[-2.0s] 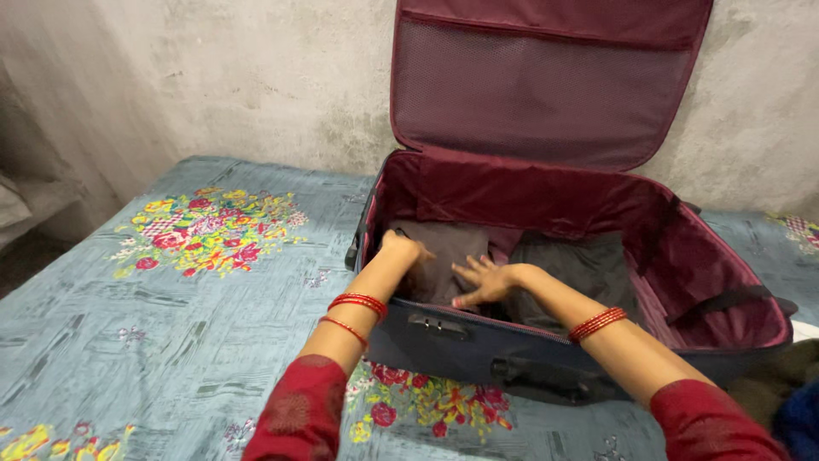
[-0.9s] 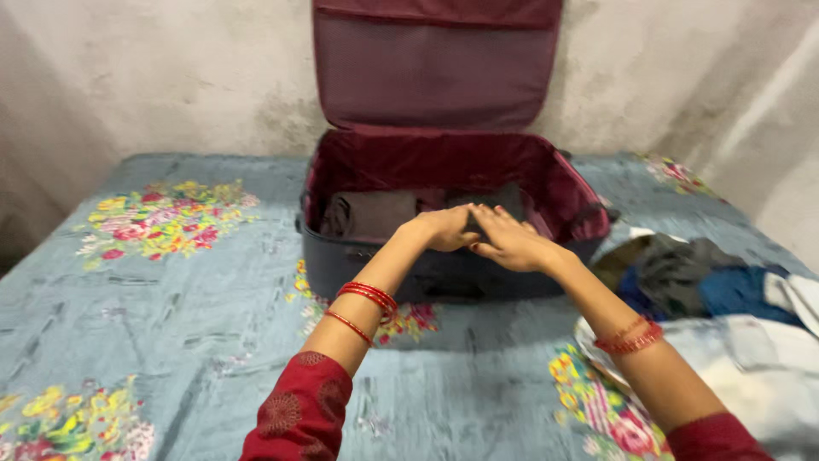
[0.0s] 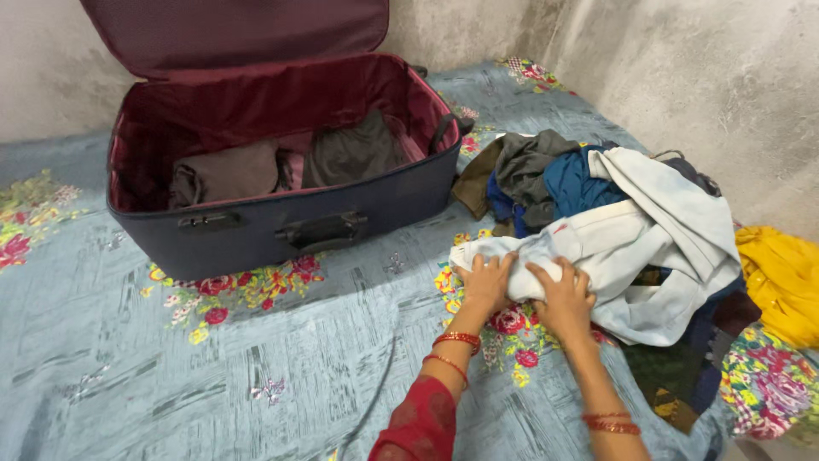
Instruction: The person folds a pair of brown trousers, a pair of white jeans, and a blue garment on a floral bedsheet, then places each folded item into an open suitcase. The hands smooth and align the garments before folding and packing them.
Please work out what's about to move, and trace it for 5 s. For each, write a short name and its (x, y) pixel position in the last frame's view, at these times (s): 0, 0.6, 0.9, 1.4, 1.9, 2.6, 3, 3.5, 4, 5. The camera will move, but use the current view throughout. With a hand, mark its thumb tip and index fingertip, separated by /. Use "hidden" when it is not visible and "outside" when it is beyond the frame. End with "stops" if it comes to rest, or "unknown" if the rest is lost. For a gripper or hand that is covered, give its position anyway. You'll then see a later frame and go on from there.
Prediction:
white faded jeans: (627, 250) (519, 326) (447, 371) (427, 385) (411, 423) (337, 391) (304, 396) (331, 397) (340, 408) (356, 390)
left hand: (510, 300)/(514, 256) (360, 389)/(362, 357) outside/(309, 420) (274, 438)/(225, 431) (266, 454)/(248, 436) outside outside outside (371, 412)/(366, 409) (357, 294)/(348, 270)
right hand: (537, 307)/(530, 268) (394, 396)/(392, 368) (345, 460)/(347, 413) (396, 445)/(397, 428) outside (310, 290)/(321, 278) (249, 325)/(237, 298) (401, 374)/(389, 363) outside (531, 350)/(544, 350)

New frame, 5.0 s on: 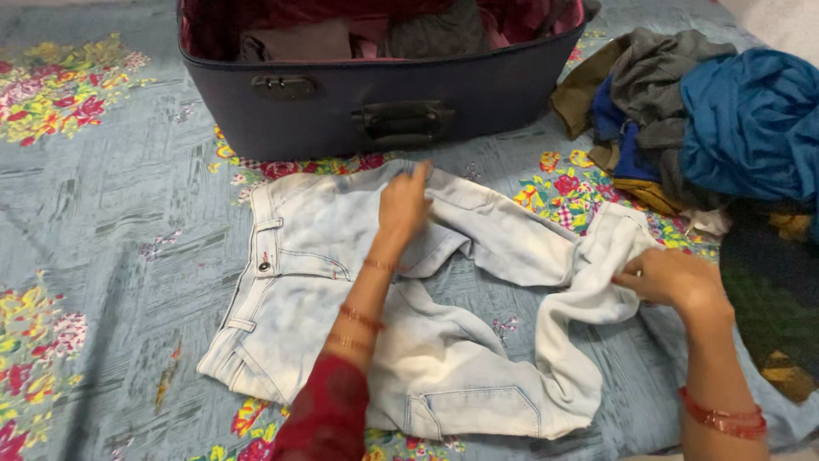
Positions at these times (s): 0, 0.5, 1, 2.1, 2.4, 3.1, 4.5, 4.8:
white faded jeans: (416, 295) (415, 300) (427, 303) (406, 308) (397, 299) (429, 328) (447, 350) (442, 346)
left hand: (428, 198)/(422, 170) (548, 401)/(527, 375) (464, 355)/(465, 339) (265, 397)/(199, 403) (246, 383)/(224, 378) (289, 378)/(266, 355) (211, 410)/(211, 381) (188, 407)/(182, 381)
right hand: (617, 279)/(629, 282) (665, 272)/(668, 257) (592, 360)/(580, 334) (291, 202)/(289, 175) (286, 207)/(303, 188) (297, 366)/(288, 333) (471, 419)/(476, 387) (510, 401)/(501, 373)

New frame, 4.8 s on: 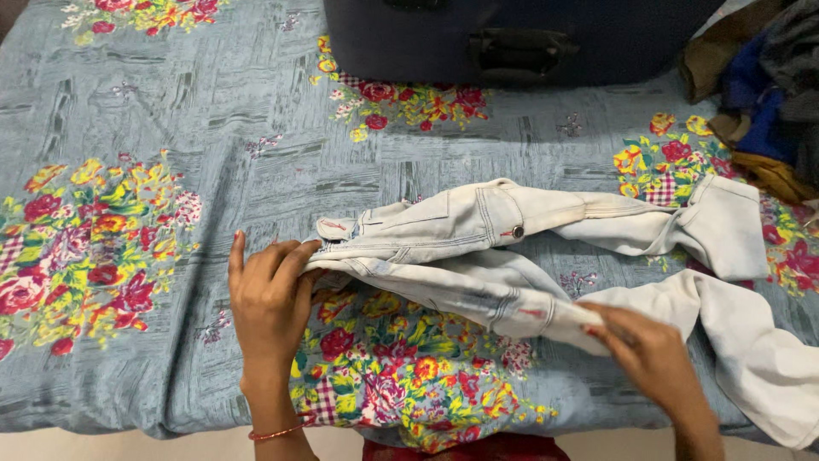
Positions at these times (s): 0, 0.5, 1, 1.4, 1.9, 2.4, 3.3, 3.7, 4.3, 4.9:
white faded jeans: (544, 262) (533, 243) (543, 63) (519, 206) (520, 209) (530, 211) (537, 212) (499, 245) (520, 253) (506, 257)
left hand: (313, 270)/(313, 245) (308, 259)/(310, 235) (302, 86)/(290, 70) (299, 245)/(301, 234) (434, 257)/(433, 252) (514, 262)/(516, 226) (465, 216)/(470, 187) (394, 234)/(401, 213) (394, 231)/(398, 205) (425, 229)/(422, 208)
right hand: (591, 333)/(585, 307) (551, 238)/(549, 225) (642, 66)/(647, 54) (544, 254)/(543, 248) (540, 264)/(542, 257) (639, 234)/(662, 208) (655, 239)/(664, 218) (600, 234)/(602, 216) (786, 310)/(808, 288) (642, 251)/(642, 228)

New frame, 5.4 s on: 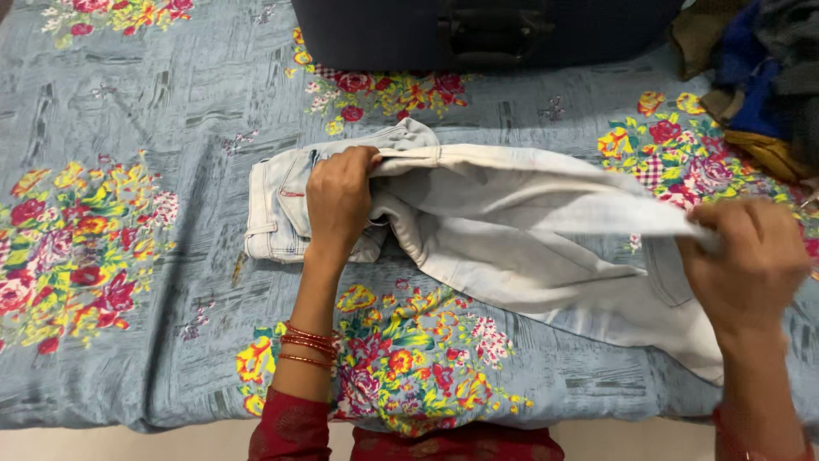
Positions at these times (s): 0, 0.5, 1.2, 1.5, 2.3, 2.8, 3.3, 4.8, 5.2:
white faded jeans: (486, 230) (476, 241) (474, 241) (480, 244) (476, 232) (475, 209) (486, 213) (465, 218) (465, 217)
left hand: (376, 159)/(372, 155) (394, 240)/(375, 208) (369, 229)/(369, 215) (387, 221)/(374, 217) (389, 144)/(371, 137) (351, 120)/(333, 95) (458, 253)/(468, 229) (487, 227)/(497, 198) (524, 195)/(521, 174)
right hand: (681, 235)/(693, 227) (610, 300)/(632, 234) (644, 337)/(668, 328) (648, 331)/(658, 325) (625, 294)/(638, 268) (669, 225)/(700, 197) (623, 286)/(639, 263) (711, 268)/(718, 257) (722, 297)/(706, 272)

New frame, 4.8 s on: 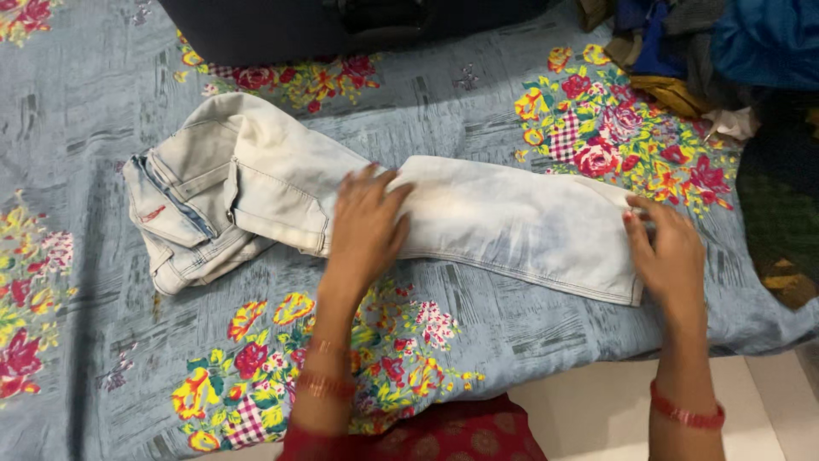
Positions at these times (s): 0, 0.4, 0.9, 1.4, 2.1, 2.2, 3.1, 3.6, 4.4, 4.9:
white faded jeans: (384, 211) (384, 209) (386, 214) (390, 209) (375, 198) (373, 200) (371, 193) (371, 195) (433, 201) (325, 183)
left hand: (405, 218)/(409, 186) (441, 176)/(435, 154) (429, 170)/(411, 170) (398, 171)/(372, 184) (513, 241)/(494, 207) (528, 246)/(521, 217) (531, 233)/(524, 194) (528, 216)/(525, 188) (631, 269)/(607, 197) (444, 216)/(402, 194)
right hand: (627, 217)/(632, 205) (637, 246)/(622, 222) (616, 206)/(628, 189) (653, 167)/(654, 164) (643, 131)/(645, 132) (622, 150)/(637, 147) (610, 164)/(612, 163) (611, 164)/(605, 151) (686, 142)/(676, 133) (370, 145)/(381, 134)

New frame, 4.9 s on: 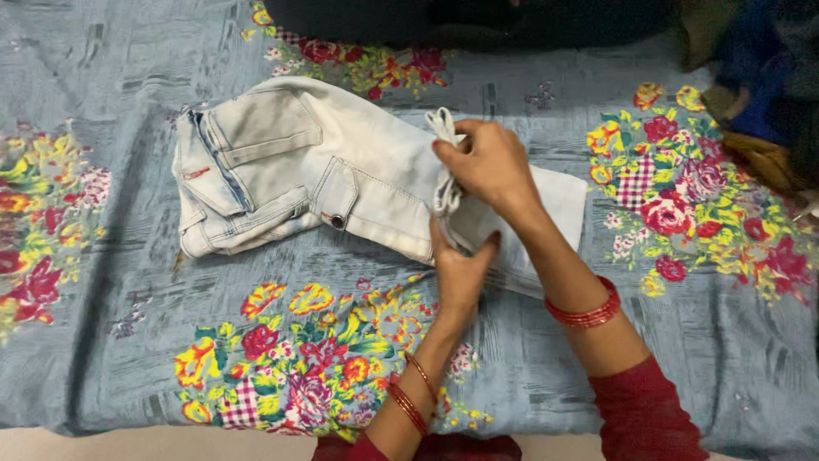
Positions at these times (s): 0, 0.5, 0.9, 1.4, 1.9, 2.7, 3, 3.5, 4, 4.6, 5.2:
white faded jeans: (377, 173) (380, 186) (385, 180) (433, 187) (440, 184) (427, 182) (420, 185) (431, 189) (521, 217) (514, 214) (499, 210)
left hand: (495, 234)/(453, 201) (470, 235)/(453, 212) (477, 237)/(459, 215) (556, 247)/(539, 230) (487, 226)/(477, 209) (528, 275)/(533, 235) (550, 269)/(553, 234) (563, 276)/(567, 228) (678, 310)/(680, 262) (522, 289)/(529, 273) (381, 257)/(380, 234)
right hand: (435, 145)/(447, 134) (578, 184)/(602, 173) (573, 201)/(582, 190) (651, 204)/(667, 194) (528, 206)/(529, 179) (546, 176)/(563, 148) (640, 199)/(674, 224) (643, 207)/(645, 190) (780, 220)/(778, 205) (606, 193)/(604, 178) (457, 281)/(458, 254)

